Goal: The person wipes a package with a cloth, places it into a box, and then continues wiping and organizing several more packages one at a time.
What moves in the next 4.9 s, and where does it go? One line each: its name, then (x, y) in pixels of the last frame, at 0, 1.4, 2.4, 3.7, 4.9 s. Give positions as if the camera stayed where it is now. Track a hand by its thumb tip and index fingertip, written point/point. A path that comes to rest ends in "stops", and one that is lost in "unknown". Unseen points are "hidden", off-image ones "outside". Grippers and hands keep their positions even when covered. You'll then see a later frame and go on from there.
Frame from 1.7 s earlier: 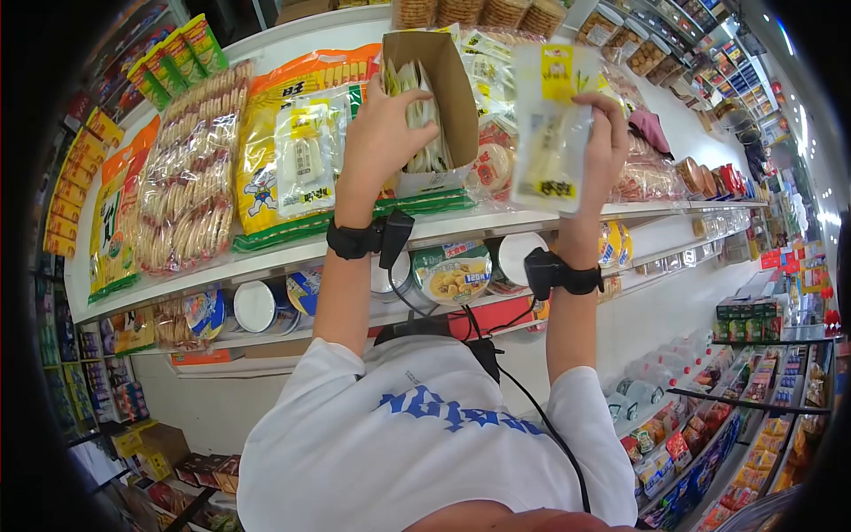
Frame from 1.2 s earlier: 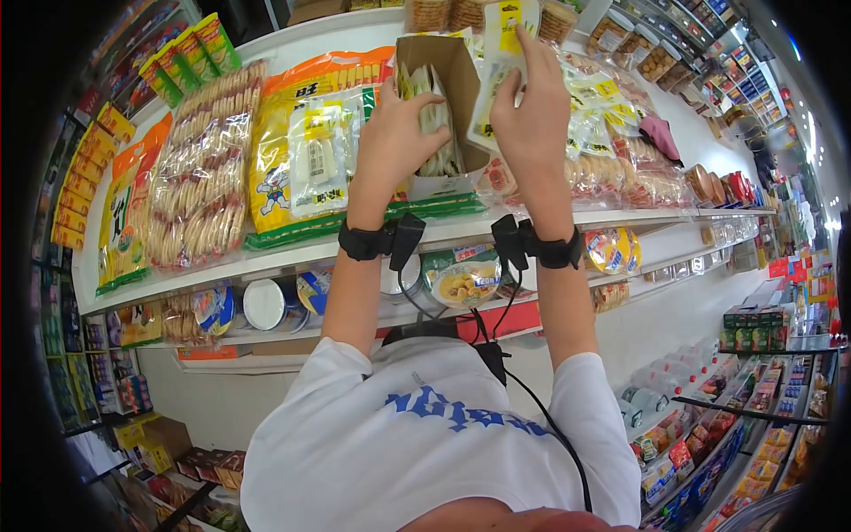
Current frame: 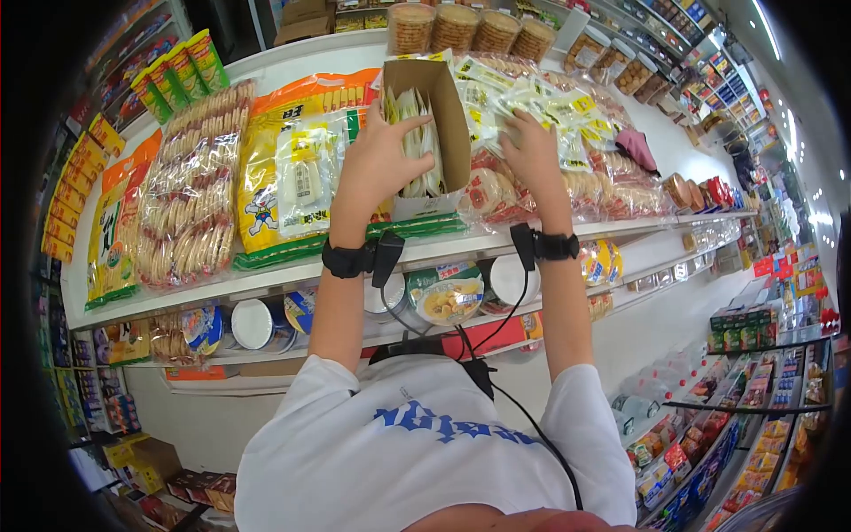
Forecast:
clear snack packet with yellow label: (513, 120) (444, 102) hidden hidden hidden
clear snack packet with yellow label: hidden hidden (512, 118) (472, 107) hidden
left hand: (426, 158)/(424, 117) (432, 152)/(424, 114) (444, 150)/(441, 131) (386, 110)/(356, 82) (403, 137)/(401, 122)
right hand: (509, 132)/(514, 121) (449, 137)/(459, 102) (497, 132)/(511, 131) (488, 142)/(506, 106) (554, 139)/(563, 126)

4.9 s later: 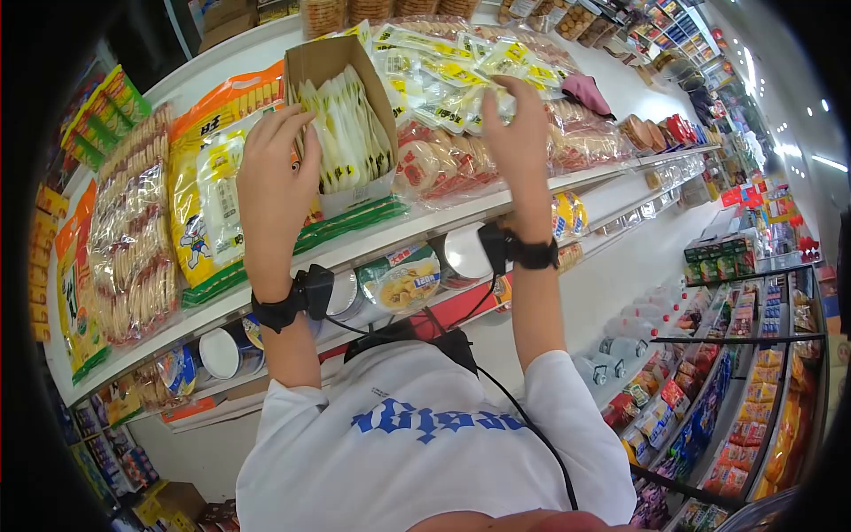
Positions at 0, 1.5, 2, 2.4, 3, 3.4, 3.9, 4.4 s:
clear snack packet with yellow label: (479, 105) (507, 96) (493, 86) (446, 85) (353, 99) hidden hidden hidden
clear snack packet with yellow label: hidden hidden hidden hidden hidden hidden (455, 103) (488, 91)
left hand: (310, 131)/(307, 114) (337, 148)/(355, 106) (365, 142)/(353, 112) (354, 148)/(362, 116) (356, 139)/(350, 111) (359, 138)/(362, 90) (363, 135)/(350, 115) (356, 142)/(357, 124)
right hand: (488, 96)/(497, 80) (530, 121)/(543, 98) (495, 130)/(506, 85) (433, 85)/(454, 65) (363, 111)/(368, 74) (370, 133)/(377, 119) (444, 128)/(454, 94) (533, 107)/(522, 88)

